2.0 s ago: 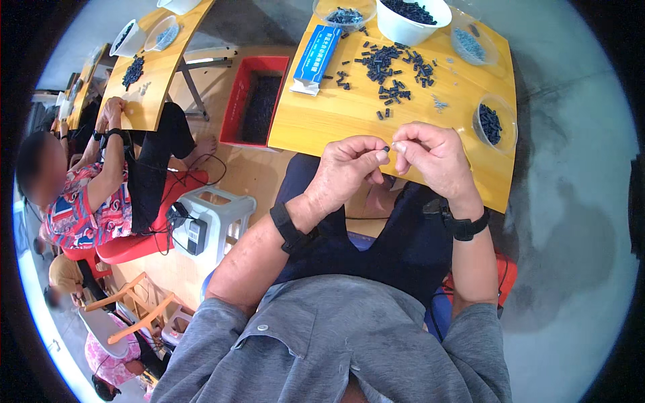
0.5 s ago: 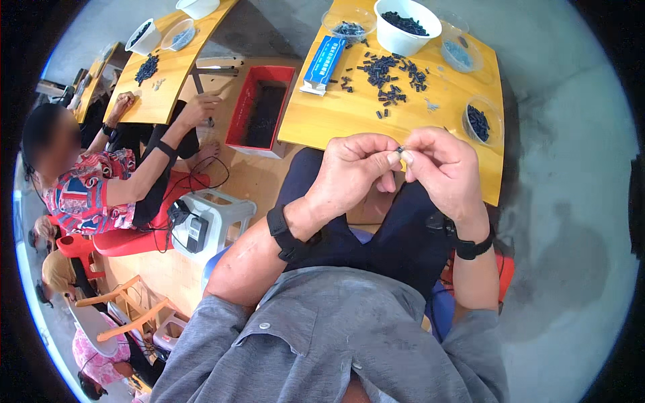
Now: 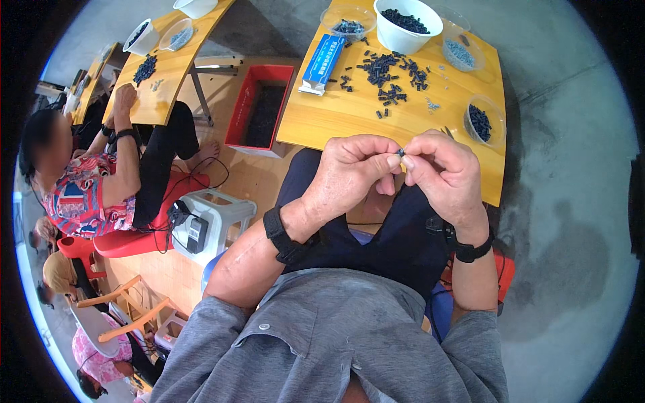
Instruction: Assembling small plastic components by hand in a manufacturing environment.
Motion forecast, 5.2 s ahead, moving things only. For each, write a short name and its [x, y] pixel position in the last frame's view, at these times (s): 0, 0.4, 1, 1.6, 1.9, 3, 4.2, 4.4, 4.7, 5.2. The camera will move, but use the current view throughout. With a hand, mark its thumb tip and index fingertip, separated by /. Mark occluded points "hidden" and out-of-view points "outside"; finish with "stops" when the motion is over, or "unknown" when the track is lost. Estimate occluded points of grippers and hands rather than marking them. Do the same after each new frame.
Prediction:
dark plastic housing: [399, 152] [395, 150] [393, 165] [394, 164] [391, 160] [383, 146] [383, 150] [385, 152] [387, 155] [390, 154]
dark plastic sleeve: hidden hidden hidden [396, 103] [401, 104] [393, 141] [386, 148] [387, 150] [389, 154] [392, 150]
left hand: [397, 157]/[402, 157] [394, 156]/[400, 155] [391, 169]/[396, 171] [390, 171]/[394, 170] [388, 166]/[391, 167] [380, 150]/[386, 151] [380, 151]/[387, 154] [383, 155]/[389, 156] [388, 161]/[393, 161] [389, 160]/[393, 162]
right hand: [410, 159]/[410, 155] [407, 157]/[404, 151] [402, 167]/[401, 167] [399, 107]/[400, 106] [403, 106]/[404, 105] [404, 144]/[398, 137] [395, 148]/[391, 143] [393, 150]/[390, 145] [397, 154]/[394, 149] [409, 146]/[400, 143]

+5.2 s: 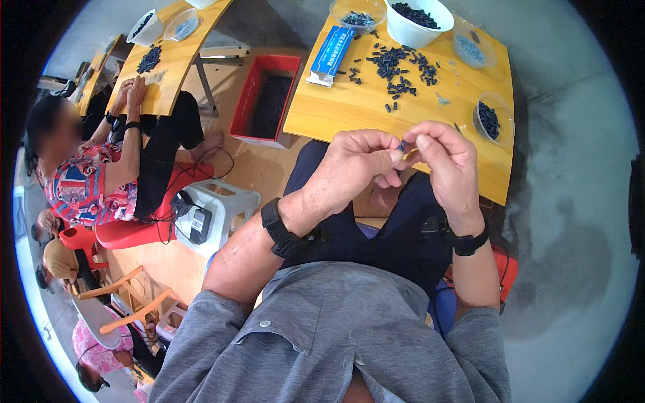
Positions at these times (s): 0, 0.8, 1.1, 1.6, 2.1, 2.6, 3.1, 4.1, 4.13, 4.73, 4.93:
dark plastic housing: [400, 148] [410, 165] [408, 170] hidden hidden hidden hidden hidden hidden hidden hidden
dark plastic sleeve: [403, 144] [412, 162] [410, 169] hidden hidden hidden hidden hidden hidden hidden hidden
dark plastic housing: [395, 106] [395, 106] [395, 106] [395, 106] [395, 106] [395, 106] [396, 108] [396, 117] [394, 118] [383, 135] [387, 143]
left hand: [399, 155]/[404, 157] [407, 172]/[415, 175] [405, 175]/[417, 171] [388, 173]/[400, 168] [377, 156]/[374, 146] [368, 154]/[367, 149] [365, 155]/[366, 153] [389, 125]/[389, 121] [391, 125]/[391, 122] [380, 139]/[385, 139] [383, 149]/[387, 149]
right hand: [420, 141]/[411, 138] [424, 138]/[398, 173] [414, 152]/[387, 181] [392, 156]/[357, 160] [492, 112]/[493, 126] [415, 111]/[415, 106] [401, 109]/[401, 104] [402, 124]/[399, 120] [401, 126]/[398, 122] [445, 117]/[444, 112] [443, 113]/[443, 112]

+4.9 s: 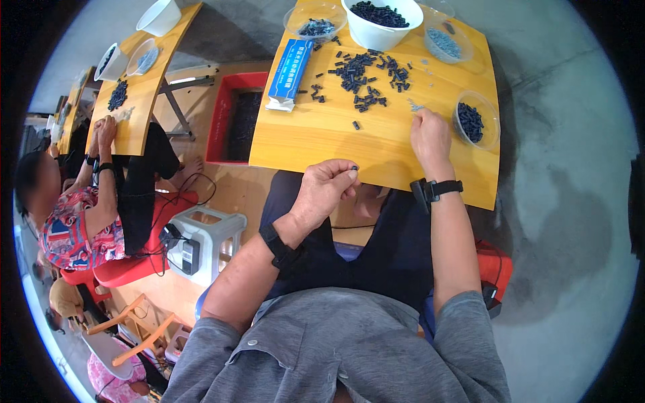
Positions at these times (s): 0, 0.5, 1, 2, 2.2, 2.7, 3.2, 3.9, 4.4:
dark plastic housing: [355, 168] [351, 160] [357, 169] [356, 174] [350, 170] [349, 167] [351, 171] [359, 201] [362, 211]
tiny light blue insert with metal pin: hidden hidden [366, 160] [370, 164] [378, 144] [378, 141] [372, 156] [368, 187] [368, 202]
left hand: [353, 173]/[358, 171] [352, 164]/[356, 160] [360, 170]/[365, 166] [362, 173]/[368, 170] [353, 170]/[358, 170] [351, 168]/[357, 167] [351, 171]/[357, 170] [361, 191]/[366, 187] [364, 199]/[369, 197]
right hand: [419, 118]/[419, 117] [406, 121]/[404, 122] [374, 160]/[366, 160] [376, 163]/[369, 163] [385, 144]/[378, 142] [388, 143]/[381, 136] [380, 156]/[374, 153] [381, 186]/[369, 182] [379, 203]/[368, 199]

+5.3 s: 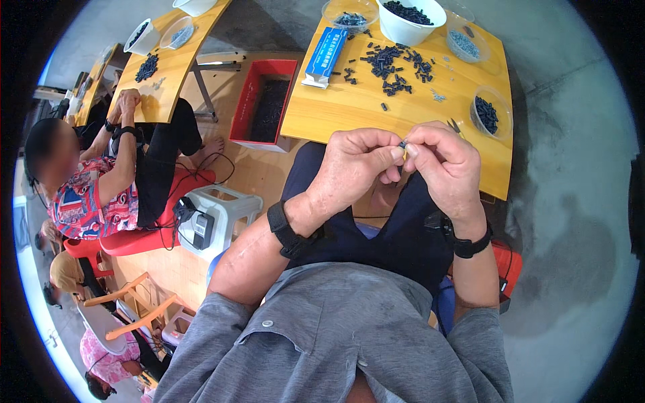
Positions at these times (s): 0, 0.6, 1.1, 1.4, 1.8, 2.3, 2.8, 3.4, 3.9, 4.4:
dark plastic housing: [401, 145] [396, 149] [399, 162] [393, 170] [386, 163] [382, 149] [391, 144] stops
dark plastic sleeve: hidden hidden hidden hidden hidden [419, 106] [412, 129] [402, 139] [397, 138] [396, 139]
left hand: [400, 149]/[406, 149] [394, 151]/[400, 154] [397, 166]/[399, 169] [391, 173]/[392, 177] [385, 168]/[385, 170] [379, 153]/[382, 153] [385, 149]/[391, 144] [391, 150]/[397, 147] [389, 145]/[396, 149] [387, 147]/[394, 147]
right hand: [414, 150]/[412, 142] [406, 154]/[405, 149] [404, 144]/[398, 147] [413, 106]/[415, 107] [410, 93]/[414, 92] [417, 107]/[416, 106] [419, 130]/[412, 124] [411, 140]/[406, 132] [407, 140]/[401, 133] [407, 142]/[400, 135]

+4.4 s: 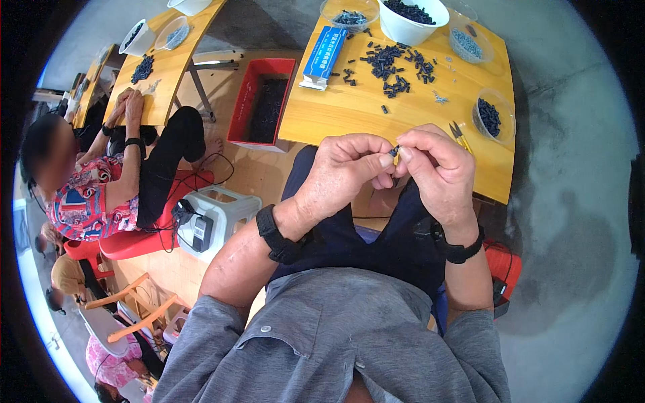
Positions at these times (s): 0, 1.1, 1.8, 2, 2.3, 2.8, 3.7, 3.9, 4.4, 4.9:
dark plastic housing: [393, 152] [399, 165] [400, 161] [403, 165] [404, 173] [403, 169] hidden hidden hidden hidden
dark plastic sleeve: [397, 148] [401, 163] [403, 157] [405, 163] [407, 173] [405, 168] hidden hidden hidden hidden
left hand: [388, 156]/[395, 155] [397, 170]/[403, 172] [397, 166]/[402, 170] [399, 172]/[405, 178] [401, 183]/[415, 179] [399, 181]/[412, 170] [359, 148]/[358, 146] [359, 146]/[358, 144] [377, 122]/[379, 120] [364, 125]/[370, 129]
right hand: [409, 151]/[401, 144] [407, 167]/[403, 161] [424, 142]/[397, 180] [418, 138]/[392, 179] [412, 151]/[390, 188] [408, 150]/[387, 173] [387, 117]/[392, 114] [388, 115]/[391, 113] [384, 122]/[383, 121] [395, 129]/[397, 125]

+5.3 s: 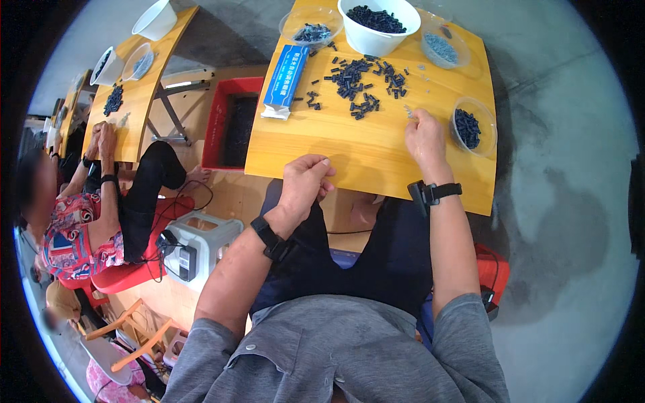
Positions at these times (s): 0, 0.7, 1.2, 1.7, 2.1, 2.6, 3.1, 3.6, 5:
dark plastic housing: hidden hidden hidden [340, 157] [355, 160] [360, 171] [361, 184] [361, 182] [340, 127]
tiny light blue insert with metal pin: hidden [396, 117] [391, 122] [385, 128] [367, 156] [364, 180] [364, 193] [360, 192] hidden
left hand: [326, 161]/[330, 163] [328, 162]/[331, 164] [329, 162]/[332, 165] [337, 163]/[341, 161] [349, 170]/[354, 165] [353, 185]/[360, 183] [357, 196]/[362, 192] [357, 194]/[362, 188] [340, 132]/[344, 133]
right hand: [414, 122]/[414, 114] [401, 123]/[403, 119] [394, 125]/[395, 120] [386, 128]/[384, 128] [375, 154]/[368, 154] [374, 180]/[366, 180] [372, 192]/[363, 191] [374, 192]/[364, 188] [384, 164]/[381, 162]

